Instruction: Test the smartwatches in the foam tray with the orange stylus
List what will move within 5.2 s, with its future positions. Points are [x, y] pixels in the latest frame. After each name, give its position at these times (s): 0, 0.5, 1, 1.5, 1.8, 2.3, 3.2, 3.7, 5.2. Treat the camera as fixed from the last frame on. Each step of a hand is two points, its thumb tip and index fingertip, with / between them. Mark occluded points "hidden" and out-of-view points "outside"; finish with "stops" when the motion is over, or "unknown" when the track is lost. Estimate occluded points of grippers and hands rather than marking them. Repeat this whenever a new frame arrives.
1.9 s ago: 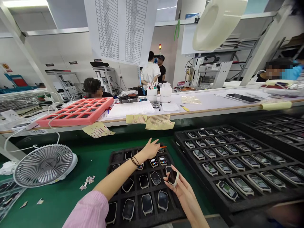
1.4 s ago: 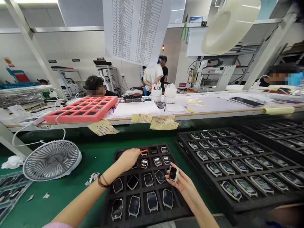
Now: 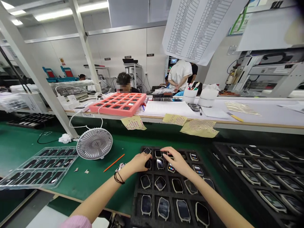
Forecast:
stack of silver smartwatches: [148, 164] [159, 159] [161, 151] [175, 170] [175, 173] [175, 172] [158, 164] [163, 163] [149, 173]
left hand: [146, 169]/[151, 160] [161, 163]/[165, 157] [166, 155]/[164, 148] [171, 167]/[176, 162] [172, 172]/[177, 172] [174, 170]/[177, 170] [158, 167]/[160, 162] [166, 167]/[165, 158] [151, 177]/[156, 169]
right hand: [164, 154]/[160, 152] [203, 189]/[197, 184] [182, 181]/[176, 170] [183, 181]/[181, 172] [180, 184]/[180, 174] [182, 182]/[181, 171] [190, 189]/[184, 178] [190, 189]/[182, 180] [188, 191]/[181, 182]

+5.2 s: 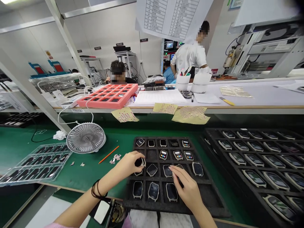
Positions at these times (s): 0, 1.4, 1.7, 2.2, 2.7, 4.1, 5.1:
stack of silver smartwatches: [140, 163] [152, 168] [148, 174] [148, 176] [148, 174] [147, 181] [149, 173]
left hand: [141, 166]/[146, 159] [151, 172]/[157, 162] [145, 181]/[152, 164] [116, 161]/[118, 161] [123, 161]/[127, 161] [140, 170]/[147, 168] [129, 160]/[132, 158]
right hand: [175, 176]/[168, 168] [158, 173]/[159, 161] [141, 172]/[143, 161] [149, 167]/[142, 162] [151, 165]/[144, 159] [149, 173]/[151, 158] [152, 167]/[154, 154]

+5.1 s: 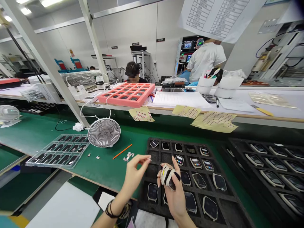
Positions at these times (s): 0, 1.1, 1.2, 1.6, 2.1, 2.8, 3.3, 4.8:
stack of silver smartwatches: [170, 177] [173, 175] [172, 176] [173, 176] [174, 176] [179, 174] [181, 174] [178, 176]
left hand: [148, 160]/[150, 158] [168, 168]/[167, 170] [168, 168]/[166, 171] [162, 163]/[161, 162] [167, 169]/[169, 168] [169, 175]/[177, 171] [156, 147]/[156, 142] [156, 146]/[157, 141]
right hand: [174, 171]/[174, 158] [173, 169]/[176, 160] [173, 170]/[176, 160] [174, 171]/[177, 161] [176, 172]/[178, 162] [180, 169]/[184, 161] [184, 167]/[184, 160] [180, 169]/[179, 162]

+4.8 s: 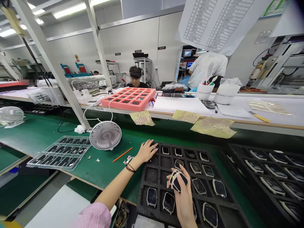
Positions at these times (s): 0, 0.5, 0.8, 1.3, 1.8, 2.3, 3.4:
stack of silver smartwatches: [178, 180] [175, 181] [174, 182] [172, 183] [169, 190] [157, 196] [160, 194]
left hand: [156, 150]/[157, 145] [131, 155]/[132, 155] [133, 159]/[133, 159] [154, 172]/[154, 173] [163, 198]/[164, 201] [150, 189]/[146, 179] [154, 188]/[160, 189]
right hand: [179, 173]/[179, 166] [176, 173]/[177, 166] [175, 173]/[175, 166] [174, 170]/[162, 166] [167, 176]/[159, 182] [158, 184]/[152, 174] [159, 178]/[150, 170]

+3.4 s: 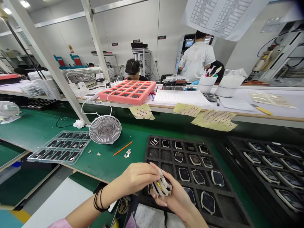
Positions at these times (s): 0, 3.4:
stack of silver smartwatches: [161, 185] [186, 144]
right hand: [160, 170]/[150, 163] [183, 148]/[180, 144]

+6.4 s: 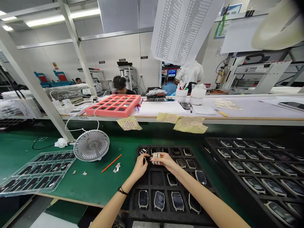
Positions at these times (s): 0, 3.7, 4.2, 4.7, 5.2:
stack of silver smartwatches: hidden [204, 176] [199, 205] [185, 192] [155, 183]
left hand: [146, 162]/[150, 157] [203, 180]/[207, 174] [198, 204]/[203, 203] [179, 197]/[188, 191] [116, 170]/[115, 169]

